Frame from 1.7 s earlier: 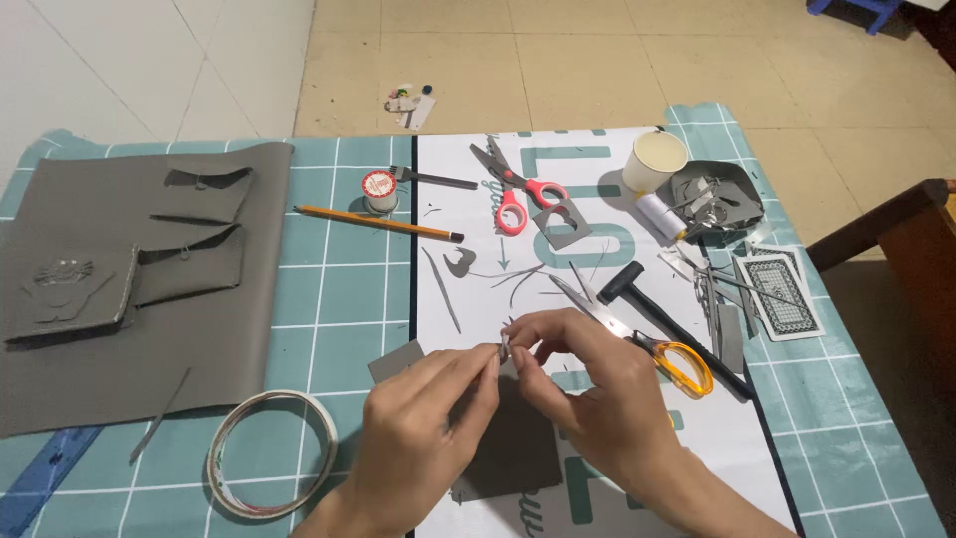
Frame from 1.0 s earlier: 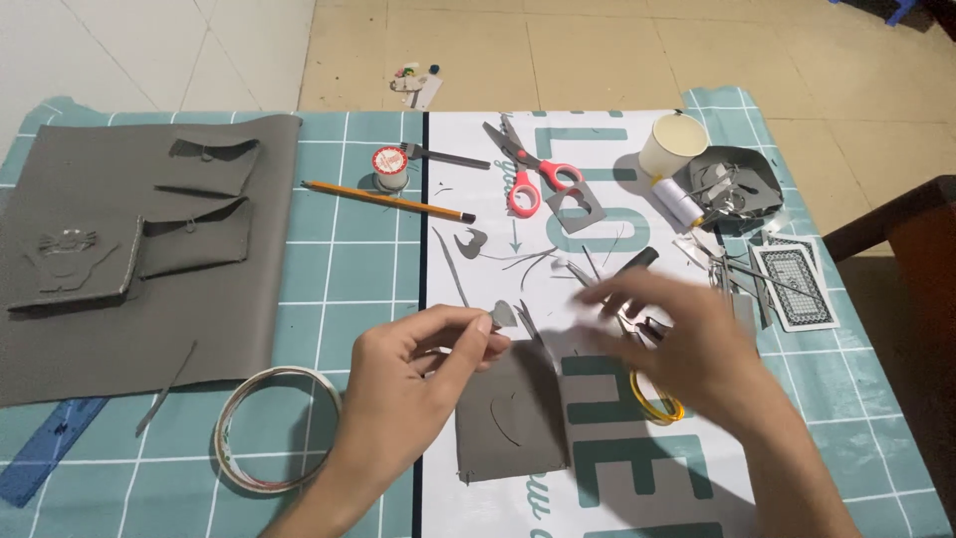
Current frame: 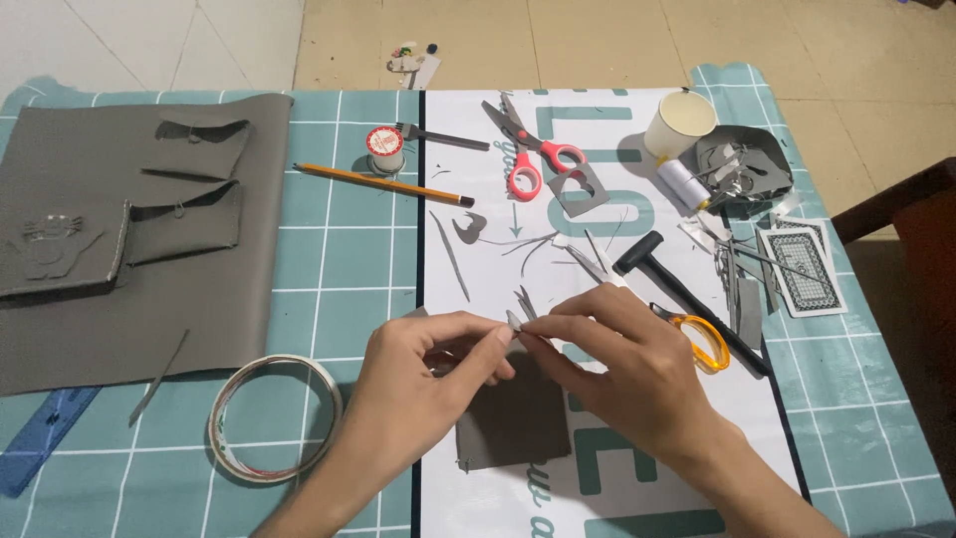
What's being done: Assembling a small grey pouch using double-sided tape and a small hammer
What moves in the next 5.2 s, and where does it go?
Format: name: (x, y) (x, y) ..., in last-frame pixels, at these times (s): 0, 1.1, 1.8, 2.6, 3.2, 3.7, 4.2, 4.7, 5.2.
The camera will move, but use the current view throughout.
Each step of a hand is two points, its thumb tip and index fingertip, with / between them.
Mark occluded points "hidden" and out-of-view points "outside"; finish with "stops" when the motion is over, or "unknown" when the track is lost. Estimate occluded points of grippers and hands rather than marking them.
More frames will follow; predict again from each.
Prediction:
small grey heart cutout: (514, 323) (528, 359) (505, 394) (508, 396) (509, 399) (513, 398) (515, 393) (511, 391) (523, 362)
larger grey heart cutout: (505, 400) (505, 400) (505, 400) (505, 400) (505, 400) (505, 400) (505, 400) (505, 393) (520, 363)
left hand: (508, 335)/(517, 348) (519, 382)/(514, 332) (508, 430)/(502, 375) (504, 422)/(499, 378) (504, 422)/(499, 378) (505, 425)/(497, 382) (503, 420)/(501, 371) (518, 413)/(506, 375) (521, 380)/(510, 356)
right hand: (528, 334)/(532, 327) (545, 357)/(545, 355) (523, 387)/(523, 390) (523, 391)/(523, 390) (518, 402)/(521, 393) (525, 389)/(547, 385) (545, 358)/(538, 362) (567, 336)/(557, 321) (537, 365)/(544, 375)

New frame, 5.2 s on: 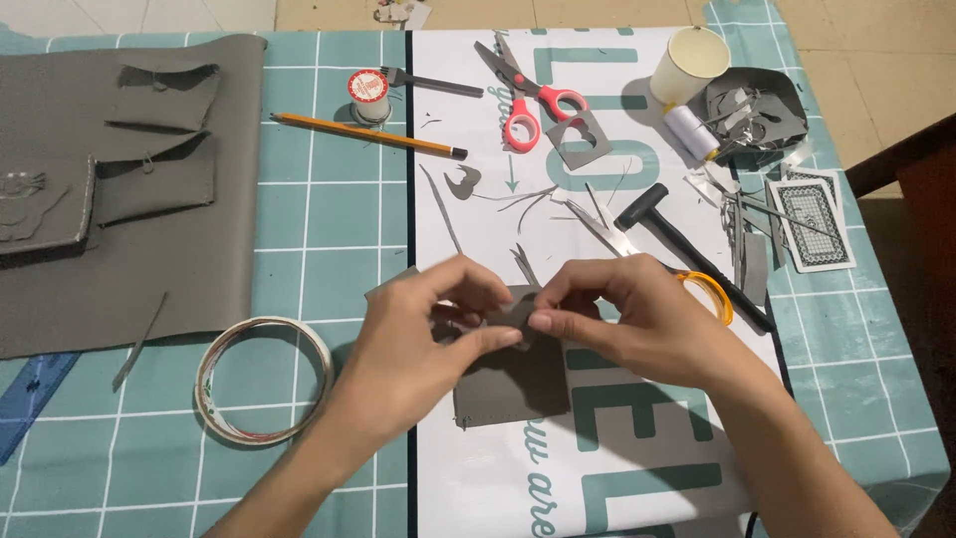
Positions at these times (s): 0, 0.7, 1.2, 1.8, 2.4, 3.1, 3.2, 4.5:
small grey heart cutout: (518, 318) (517, 290) (557, 374) (507, 343) hidden hidden hidden hidden
larger grey heart cutout: (515, 318) (516, 287) (555, 374) (505, 345) (502, 360) stops
roll of double-sided tape: (264, 381) (264, 381) (264, 381) (264, 381) (298, 346) (431, 289) (425, 285) (423, 275)
left hand: (516, 336)/(505, 312) (489, 275)/(494, 260) (461, 298)/(437, 287) (394, 373)/(379, 329) (315, 418)/(317, 392) (486, 336)/(472, 327) (482, 331)/(472, 325) (494, 316)/(485, 318)
right hand: (534, 321)/(541, 331) (542, 281)/(530, 307) (575, 360)/(568, 357) (524, 339)/(535, 334) (521, 314)/(531, 312) (509, 323)/(521, 298) (515, 322)/(522, 307) (515, 318)/(511, 309)

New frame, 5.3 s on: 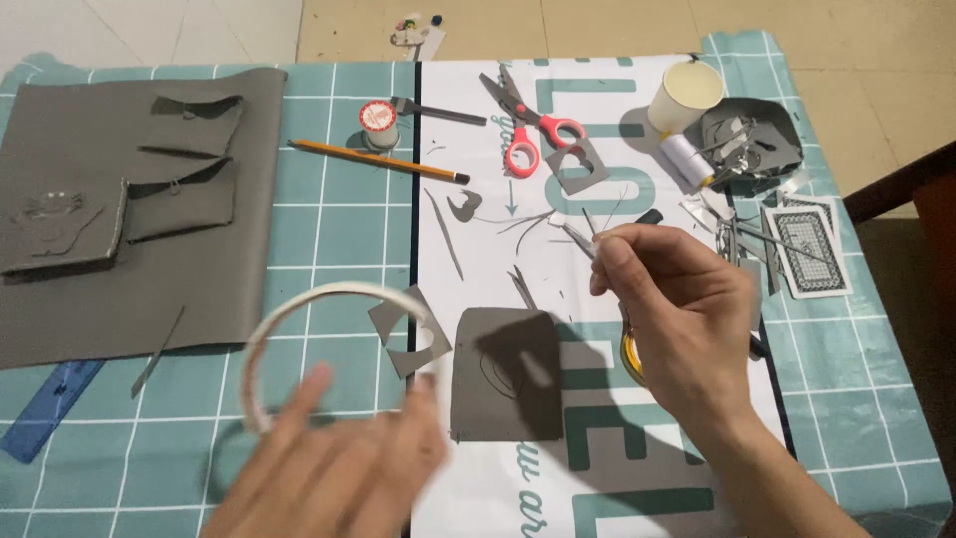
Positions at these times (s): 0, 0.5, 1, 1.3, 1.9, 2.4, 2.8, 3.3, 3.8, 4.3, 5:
larger grey heart cutout: (500, 371) (500, 371) (508, 362) (466, 285) (454, 366) (451, 416) (450, 420) (451, 423) (480, 433) (477, 443) (482, 403)
roll of double-sided tape: (344, 366) (297, 389) stops
small piece of double-sided tape: (596, 254) (558, 278) (539, 304) (544, 325) (514, 366) (508, 373) (506, 375) (506, 379) hidden hidden (507, 378)
left hand: (446, 485)/(441, 391) (444, 435)/(403, 375) (514, 394)/(500, 357) (478, 305)/(468, 300) (452, 374)/(452, 382) (449, 428)/(459, 425) (446, 432)/(441, 428) (446, 434)/(462, 421) (464, 428)/(450, 438) (460, 447)/(449, 454) (483, 417)/(489, 419)
right hand: (608, 250)/(602, 247) (567, 289)/(571, 280) (546, 306)/(554, 301) (571, 326)/(555, 331) (532, 358)/(520, 369) (524, 368)/(520, 376) (522, 372)/(516, 379) (520, 373)/(516, 383) (531, 378)/(519, 387) (526, 376)/(523, 386) (522, 379)/(565, 371)

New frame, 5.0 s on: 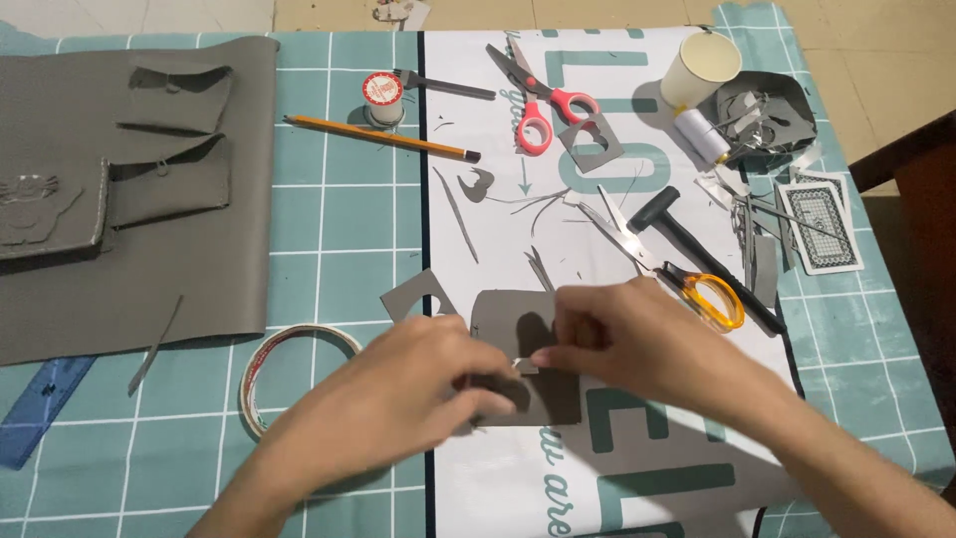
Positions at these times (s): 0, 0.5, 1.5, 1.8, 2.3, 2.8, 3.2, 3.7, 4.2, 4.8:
larger grey heart cutout: (505, 392) (474, 399) stops
left hand: (506, 407)/(510, 408) (460, 385)/(461, 411) (476, 376)/(447, 408) (480, 375)/(475, 397) (485, 370)/(438, 405) (472, 371)/(443, 403) (475, 374)/(453, 405) (467, 375)/(453, 408) (463, 384)/(483, 397) (462, 373)/(455, 405)
right hand: (540, 365)/(585, 356) (522, 371)/(547, 385) (523, 374)/(543, 388) (533, 368)/(549, 384) (515, 374)/(548, 385) (521, 373)/(552, 384) (528, 370)/(532, 367) (531, 369)/(536, 370) (519, 370)/(535, 368) (533, 369)/(534, 370)

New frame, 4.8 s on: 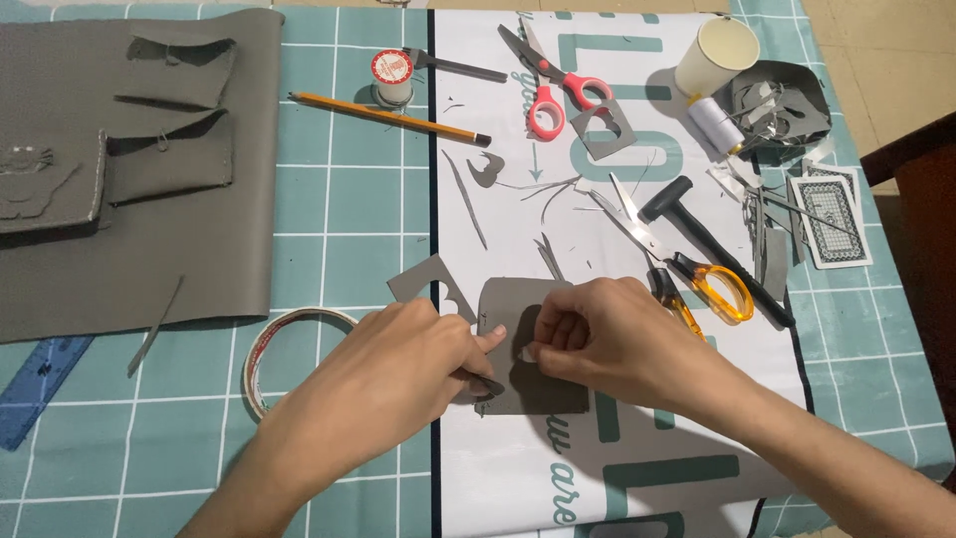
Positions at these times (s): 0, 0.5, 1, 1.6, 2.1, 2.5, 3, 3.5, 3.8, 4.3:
left hand: (471, 359)/(463, 392) (456, 364)/(438, 392) (470, 360)/(489, 377) (465, 369)/(483, 375) (467, 368)/(473, 378) (477, 356)/(445, 390) (487, 360)/(491, 381) stops
right hand: (542, 358)/(544, 358) (529, 359)/(542, 360) (536, 359)/(542, 360) (540, 357)/(534, 345) (558, 337)/(524, 344) (554, 329)/(524, 343) (558, 338)/(537, 350) (556, 329)/(534, 342) (564, 331)/(532, 351) (557, 351)/(527, 341)

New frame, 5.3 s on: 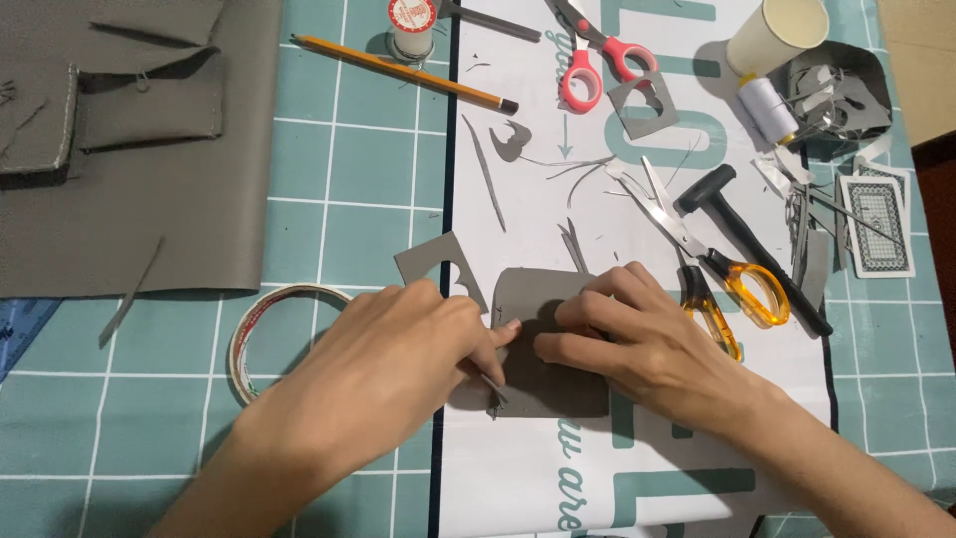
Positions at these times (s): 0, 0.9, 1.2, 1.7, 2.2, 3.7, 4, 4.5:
small grey heart cutout: hidden hidden hidden hidden hidden hidden (584, 364) (557, 353)
larger grey heart cutout: (494, 392) (489, 392) (492, 391) (531, 365) (521, 319) (569, 367) (581, 364) (555, 355)
left hand: (487, 359)/(488, 387) (510, 345)/(479, 388) (503, 351)/(481, 380) (521, 371)/(510, 390) (511, 335)/(474, 356) (567, 408)/(536, 399) (508, 383)/(530, 307) (511, 392)/(531, 303)
right hand: (569, 345)/(540, 345) (572, 345)/(561, 354) (668, 355)/(628, 362) (760, 261)/(781, 255) (561, 359)/(553, 346) (597, 372)/(591, 371) (603, 343)/(599, 348) (575, 334)/(578, 345)

